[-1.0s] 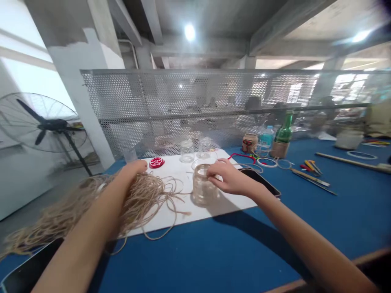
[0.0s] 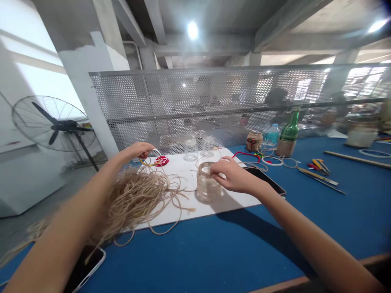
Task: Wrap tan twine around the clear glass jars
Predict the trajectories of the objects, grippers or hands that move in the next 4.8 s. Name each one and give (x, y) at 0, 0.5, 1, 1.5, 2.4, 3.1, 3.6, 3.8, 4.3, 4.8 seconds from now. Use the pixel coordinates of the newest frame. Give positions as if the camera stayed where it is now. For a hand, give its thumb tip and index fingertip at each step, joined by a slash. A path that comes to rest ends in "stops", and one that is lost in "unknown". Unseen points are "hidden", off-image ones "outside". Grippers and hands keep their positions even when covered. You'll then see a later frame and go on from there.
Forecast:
thin yellow tape roll: (151, 158) (167, 154) (170, 202) (172, 207) (174, 192) (174, 191) (178, 193) stops
left hand: (154, 152)/(155, 152) (168, 149)/(169, 150) (183, 175)/(181, 188) (182, 190)/(189, 187) (183, 210)/(186, 205) (176, 211)/(176, 208) (179, 216)/(180, 214) (180, 218)/(182, 217) (180, 219)/(185, 218) (181, 221)/(187, 219)
right hand: (215, 176)/(215, 180) (215, 176)/(213, 179) (195, 191)/(196, 188) (195, 192)/(194, 193) (196, 199)/(193, 199) (196, 213)/(194, 213) (195, 209)/(195, 208) (195, 205)/(195, 203) (194, 202)/(193, 202) (194, 200)/(193, 201)

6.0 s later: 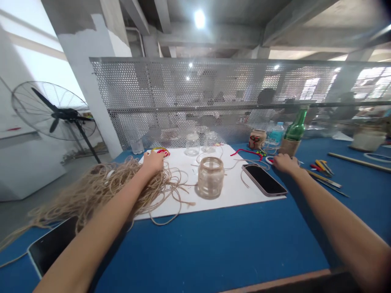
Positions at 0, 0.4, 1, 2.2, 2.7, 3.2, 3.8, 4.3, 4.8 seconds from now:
white tape roll: (272, 160) (261, 136) (221, 175) (192, 202) (196, 214) (197, 215) (212, 205) (214, 203) (212, 205)
left hand: (161, 160)/(165, 157) (160, 160)/(162, 158) (209, 167)/(217, 169) (179, 184)/(183, 198) (195, 209)/(193, 219) (188, 199)/(191, 209) (190, 219)/(197, 208) (193, 215)/(197, 213) (192, 208)/(194, 199)
right hand: (271, 161)/(276, 162) (266, 133)/(266, 138) (237, 169)/(229, 168) (208, 209)/(202, 223) (203, 217)/(201, 224) (207, 223)/(209, 234) (206, 235)/(209, 235) stops

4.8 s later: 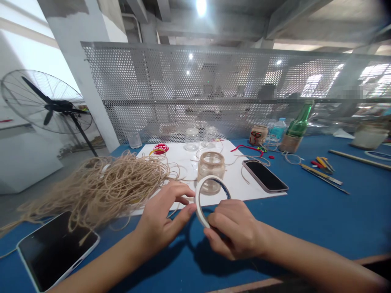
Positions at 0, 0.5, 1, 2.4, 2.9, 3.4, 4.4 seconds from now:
white tape roll: (213, 203) (212, 203) (212, 210) (203, 224) (206, 211) (208, 214) (209, 215)
left hand: (192, 206)/(195, 196) (189, 209)/(197, 199) (183, 215)/(202, 211) (191, 198)/(190, 200) (193, 213)/(200, 216) (190, 228)/(203, 229) (197, 224)/(204, 220)
right hand: (207, 232)/(212, 233) (209, 228)/(214, 234) (216, 207)/(228, 222) (197, 216)/(192, 233) (209, 204)/(217, 219) (211, 212)/(220, 219) (209, 212)/(216, 222)

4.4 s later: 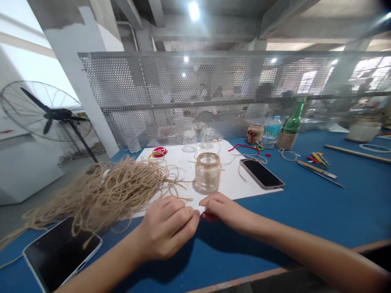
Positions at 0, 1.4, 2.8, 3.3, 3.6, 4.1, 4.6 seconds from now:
white tape roll: (205, 213) (189, 231) stops
left hand: (192, 221)/(199, 217) (194, 185)/(198, 185) (197, 175)/(201, 176) (207, 169)/(208, 171) stops
right hand: (205, 210)/(212, 219) (188, 278)/(186, 237) (214, 166)/(218, 167) (219, 167)/(222, 172) (218, 167)/(220, 172) (225, 165)/(219, 160) (213, 166)/(212, 167)

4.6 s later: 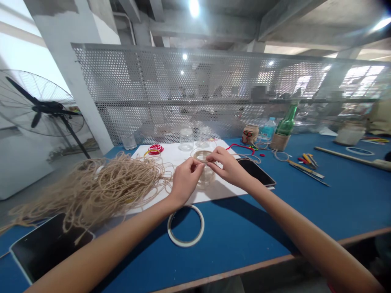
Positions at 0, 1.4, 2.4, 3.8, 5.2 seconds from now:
left hand: (203, 164)/(202, 169) (198, 165)/(197, 168) (202, 166)/(204, 162) (197, 159)/(195, 164) (185, 160)/(199, 162)

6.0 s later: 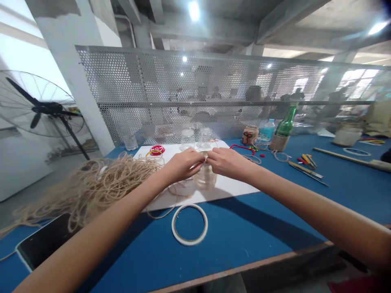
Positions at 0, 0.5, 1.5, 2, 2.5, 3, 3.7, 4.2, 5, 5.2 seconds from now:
left hand: (201, 164)/(203, 163) (200, 161)/(201, 163) (196, 165)/(192, 168) (197, 165)/(192, 168) (196, 164)/(191, 168) (196, 165)/(192, 168) (196, 164)/(194, 165) (196, 163)/(195, 164) (176, 151)/(177, 152) (193, 154)/(196, 155)
right hand: (213, 163)/(212, 165) (214, 164)/(209, 162) (203, 164)/(202, 166) (204, 164)/(202, 167) (204, 164)/(202, 166) (204, 164)/(202, 167) (204, 164)/(203, 166) (204, 163)/(203, 167) (205, 164)/(201, 163) (218, 151)/(210, 146)

